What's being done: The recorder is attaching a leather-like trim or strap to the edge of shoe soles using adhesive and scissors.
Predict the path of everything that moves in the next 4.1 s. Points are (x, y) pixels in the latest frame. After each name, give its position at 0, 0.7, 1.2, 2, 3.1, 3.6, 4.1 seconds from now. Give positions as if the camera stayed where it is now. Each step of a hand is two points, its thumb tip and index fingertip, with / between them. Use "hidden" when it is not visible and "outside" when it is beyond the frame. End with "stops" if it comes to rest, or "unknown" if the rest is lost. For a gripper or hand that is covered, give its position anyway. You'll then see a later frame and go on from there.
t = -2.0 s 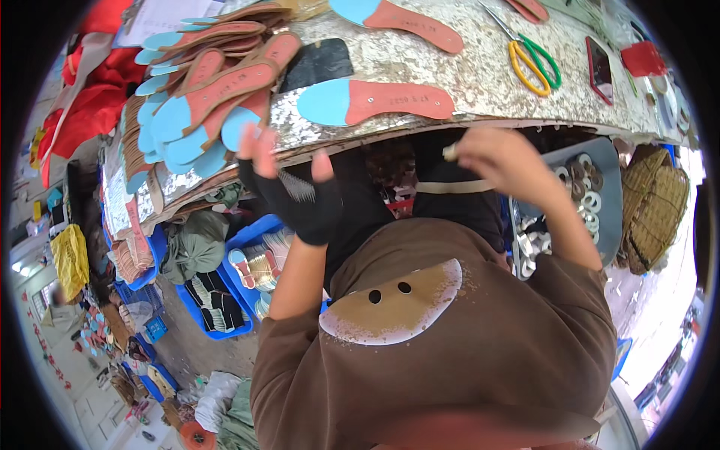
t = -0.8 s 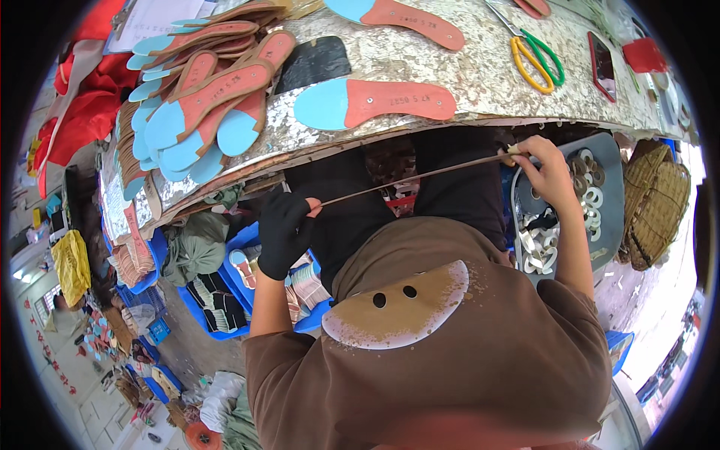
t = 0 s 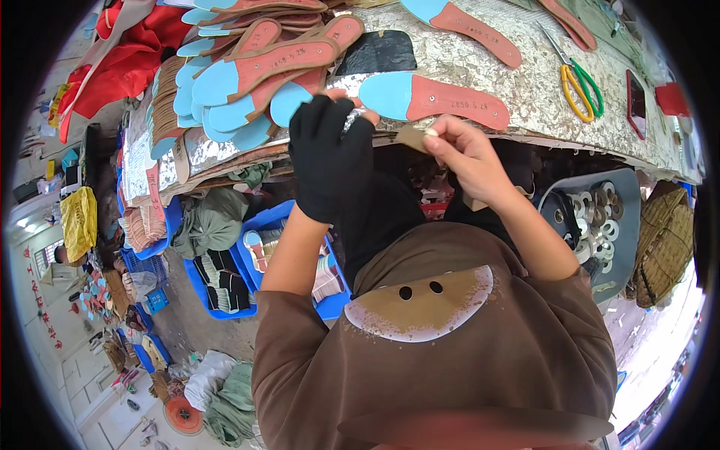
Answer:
pink and blue insole: (433, 99) (441, 96) (436, 85) (435, 84) (435, 88) (455, 97) (451, 105)
tan trim strip: (433, 152) (500, 119) (496, 115) (494, 116) (506, 150) (522, 165) (493, 111)
left hand: (372, 131)/(377, 116) (401, 81)/(404, 64) (393, 76)/(391, 51) (395, 73)/(387, 46) (421, 74)/(423, 69) (434, 85)/(453, 79) (470, 106)/(466, 96)
right hand: (426, 140)/(428, 148) (437, 61)/(432, 47) (428, 62)/(414, 49) (417, 59)/(404, 50) (444, 69)/(453, 65) (475, 87)/(483, 82) (503, 101)/(513, 100)

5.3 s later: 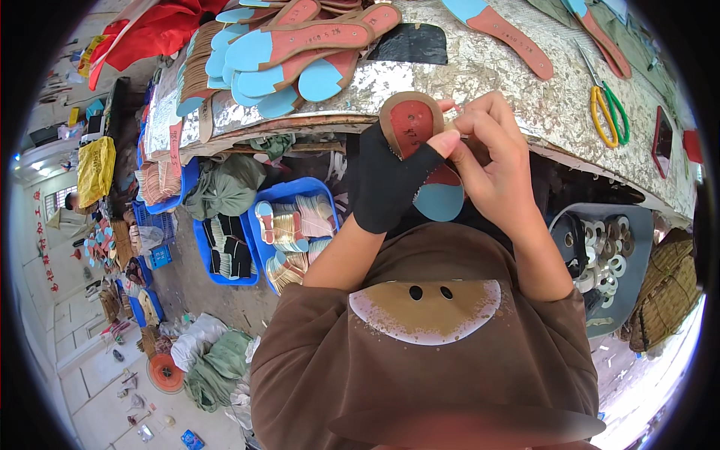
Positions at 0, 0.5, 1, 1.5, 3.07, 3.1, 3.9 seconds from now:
pink and blue insole: (425, 155) (429, 157) (399, 143) (431, 121) (397, 120) (395, 123) (418, 224)
tan trim strip: (448, 129) (449, 155) (447, 146) (464, 146) (425, 156) (423, 157) (437, 153)
green and yellow scissors: (603, 100) (603, 100) (603, 100) (603, 100) (454, 140) (455, 143) (449, 202)
left hand: (443, 129)/(441, 107) (442, 131)/(440, 131) (429, 140)/(419, 132) (446, 145)/(465, 133) (394, 127)/(410, 140) (392, 131)/(407, 143) (414, 185)/(428, 155)
right hand: (445, 140)/(457, 134) (452, 172)/(464, 165) (466, 152)/(457, 147) (470, 149)/(469, 153) (444, 158)/(461, 110) (445, 159)/(463, 112) (441, 235)/(438, 185)

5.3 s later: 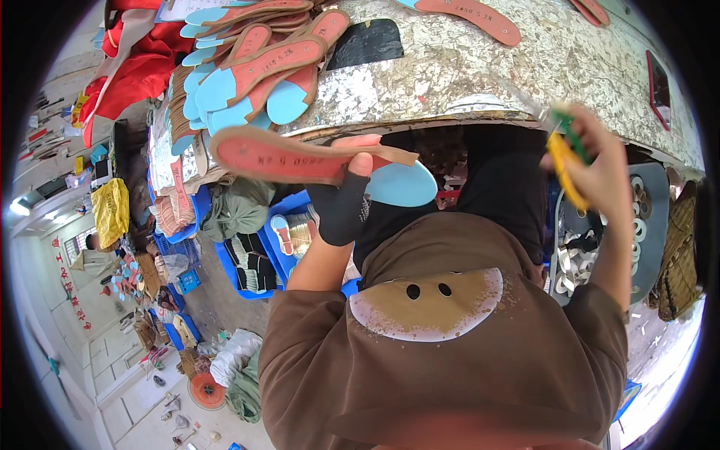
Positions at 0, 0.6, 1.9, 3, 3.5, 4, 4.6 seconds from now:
pink and blue insole: (326, 166) (361, 182) (407, 143) (256, 69) stops
tan trim strip: (388, 154) (429, 173) (436, 153) hidden hidden hidden hidden
green and yellow scissors: (559, 137) (590, 67) stops
roll of tan trim: hidden hidden hidden hidden hidden (619, 219) (561, 175)
left hand: (368, 160)/(370, 140) (419, 176)/(421, 158) (427, 154)/(422, 140) (384, 144)/(394, 118) (378, 142)/(390, 121) (418, 161)/(431, 136) (562, 200)/(563, 151)
right hand: (553, 150)/(559, 112) (449, 166)/(447, 135) (435, 171)/(453, 176) (676, 153)/(677, 154) (619, 208)/(619, 211) (613, 207)/(620, 208) (562, 193)/(566, 190)

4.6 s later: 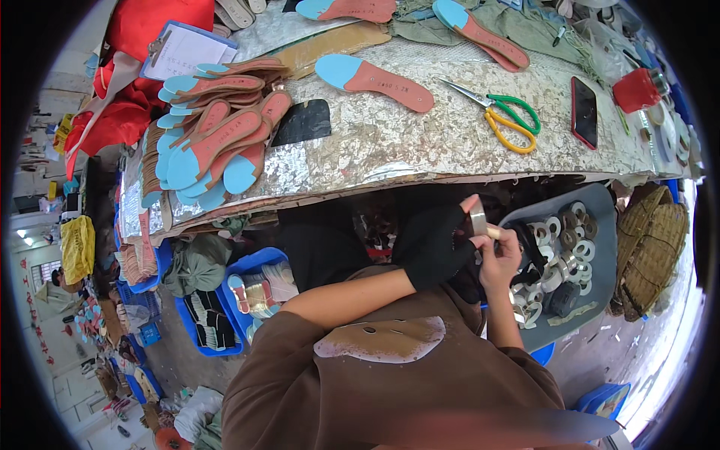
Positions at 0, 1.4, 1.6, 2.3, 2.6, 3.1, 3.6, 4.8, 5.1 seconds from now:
roll of tan trim: (478, 219) (427, 204) (435, 212) (434, 211) (433, 211) (433, 216) (423, 220) (510, 208) (633, 222)
left hand: (478, 242)/(475, 198) (438, 221)/(420, 187) (443, 228)/(429, 195) (437, 229)/(432, 191) (436, 231)/(431, 190) (432, 235)/(432, 194) (406, 221)/(419, 195) (393, 217)/(402, 218) (395, 228)/(399, 225)
right hand: (483, 235)/(487, 232) (446, 212)/(448, 214) (458, 203)/(461, 202) (446, 222)/(454, 203) (448, 216)/(460, 198) (445, 223)/(459, 212) (521, 215)/(525, 207) (514, 218)/(514, 205) (634, 220)/(634, 214)

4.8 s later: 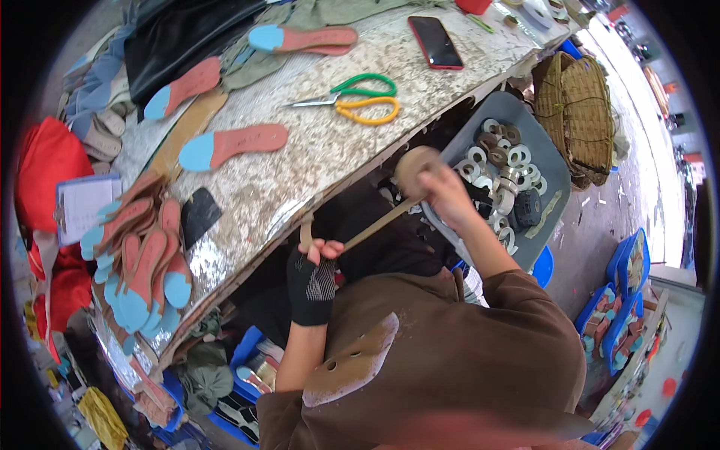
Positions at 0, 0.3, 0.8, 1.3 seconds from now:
roll of tan trim: (419, 171) (549, 105) (515, 19) hidden
left hand: (313, 247)/(322, 242) (315, 258)/(319, 252) (401, 241)/(402, 237) (346, 287)/(352, 283)
right hand: (427, 177)/(421, 166) (549, 103)/(547, 98) (517, 17)/(513, 16) (535, 112)/(522, 103)

